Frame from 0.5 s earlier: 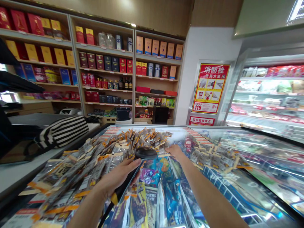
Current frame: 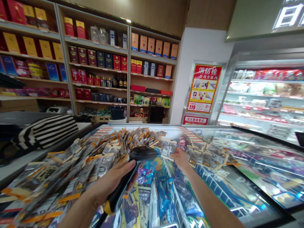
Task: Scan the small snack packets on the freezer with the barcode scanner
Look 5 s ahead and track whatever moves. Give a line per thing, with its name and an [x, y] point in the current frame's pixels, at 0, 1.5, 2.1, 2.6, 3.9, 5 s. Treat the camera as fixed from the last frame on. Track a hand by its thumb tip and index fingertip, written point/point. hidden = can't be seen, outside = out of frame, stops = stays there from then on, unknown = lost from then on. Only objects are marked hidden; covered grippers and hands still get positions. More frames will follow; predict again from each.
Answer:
black and yellow barcode scanner: [130, 172] [123, 169] [124, 171] [128, 173] [130, 173] [124, 170]
small clear snack packet with beige ends: hidden [160, 145] [156, 145] [167, 152] [177, 151] hidden
right hand: [172, 154]/[170, 152] [161, 144]/[165, 148] [159, 146]/[158, 144] [169, 155]/[171, 152] [180, 153]/[179, 148] unknown

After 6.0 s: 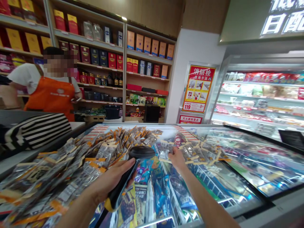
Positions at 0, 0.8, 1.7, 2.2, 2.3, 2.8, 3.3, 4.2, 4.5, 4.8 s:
black and yellow barcode scanner: [128, 172] [128, 173] [62, 200] [84, 204] [94, 197] [117, 173] [131, 160] [119, 159] [118, 159] [116, 158]
small clear snack packet with orange ends: hidden hidden hidden [145, 154] [147, 155] [153, 152] [163, 144] [190, 143] hidden hidden
left hand: [136, 159]/[136, 172] [135, 161]/[136, 173] [72, 179]/[77, 194] [91, 182]/[97, 197] [102, 176]/[108, 190] [123, 156]/[127, 168] [135, 151]/[137, 162] [125, 147]/[126, 158] [124, 147]/[126, 156] [123, 147]/[125, 155]
right hand: [170, 155]/[167, 152] [172, 154]/[169, 149] [141, 148]/[141, 152] [148, 157]/[147, 154] [150, 158]/[149, 155] [156, 153]/[155, 151] [165, 148]/[164, 146] [190, 142]/[194, 137] [158, 140]/[162, 139] [157, 144]/[157, 143]

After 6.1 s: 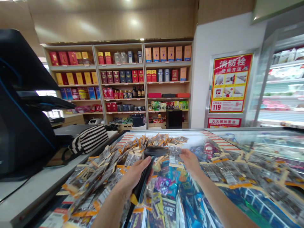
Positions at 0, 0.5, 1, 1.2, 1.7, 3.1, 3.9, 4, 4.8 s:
small clear snack packet with beige ends: [175, 156] [180, 155] [208, 154] [225, 154] hidden hidden hidden hidden hidden
small clear snack packet with orange ends: hidden hidden hidden hidden [177, 145] [183, 156] hidden hidden hidden
right hand: [181, 155]/[178, 153] [185, 154]/[183, 152] [212, 151]/[211, 149] [231, 153]/[233, 147] [178, 143]/[178, 146] [190, 160]/[191, 160] [204, 150]/[205, 149] [189, 152]/[188, 154] unknown

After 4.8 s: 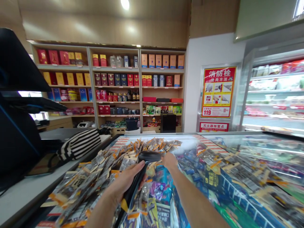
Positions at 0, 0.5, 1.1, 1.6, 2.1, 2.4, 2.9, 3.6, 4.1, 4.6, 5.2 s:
black and yellow barcode scanner: [139, 174] [140, 176] [144, 178] [147, 179] [149, 179] [151, 185] [153, 170] [157, 183] [144, 173] [140, 171] [143, 172]
small clear snack packet with orange ends: hidden [178, 170] [187, 157] [189, 157] [191, 158] [190, 159] [189, 157] [191, 156] [205, 159] hidden hidden
left hand: [145, 161]/[145, 174] [147, 163]/[147, 177] [149, 167]/[150, 180] [154, 167]/[156, 181] [154, 166]/[156, 180] [157, 174]/[159, 186] [154, 156]/[161, 165] [163, 170]/[165, 183] [150, 160]/[150, 170] [146, 159]/[146, 172] [149, 162]/[149, 174]

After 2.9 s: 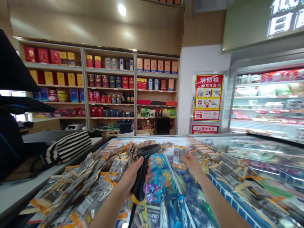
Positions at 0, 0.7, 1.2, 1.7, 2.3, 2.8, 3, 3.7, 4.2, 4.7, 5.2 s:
black and yellow barcode scanner: [142, 169] [145, 181] [134, 172] [130, 170] [132, 171] [135, 177] [134, 177] [139, 186] [140, 186] [143, 192] [132, 185]
small clear snack packet with orange ends: [180, 157] [181, 156] [195, 159] hidden hidden hidden hidden hidden hidden hidden hidden
small clear snack packet with orange ends: hidden hidden hidden hidden [156, 153] [160, 164] [161, 163] [173, 161] [184, 160] [182, 160] [194, 160]
left hand: [144, 156]/[150, 164] [151, 168]/[153, 181] [140, 159]/[140, 170] [136, 158]/[136, 171] [139, 161]/[139, 173] [141, 163]/[141, 176] [140, 163]/[141, 176] [143, 168]/[147, 180] [144, 172]/[148, 182] [148, 179]/[149, 191] [138, 171]/[139, 182]
right hand: [183, 156]/[182, 159] [184, 156]/[183, 157] [197, 157]/[198, 160] [176, 149]/[178, 146] [157, 153]/[157, 152] [162, 158]/[163, 160] [166, 159]/[167, 159] unknown

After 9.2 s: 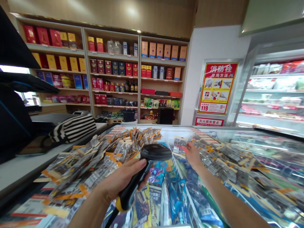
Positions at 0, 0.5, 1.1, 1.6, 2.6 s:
black and yellow barcode scanner: [140, 174] [140, 172] [141, 170] [138, 168] [126, 162]
left hand: [147, 161]/[150, 174] [145, 158]/[148, 170] [147, 158]/[150, 166] [143, 155]/[146, 167] [134, 150]/[135, 161]
right hand: [183, 146]/[182, 145] [184, 146]/[183, 144] [182, 147]/[181, 145] [185, 146]/[183, 145] [168, 146]/[169, 152]

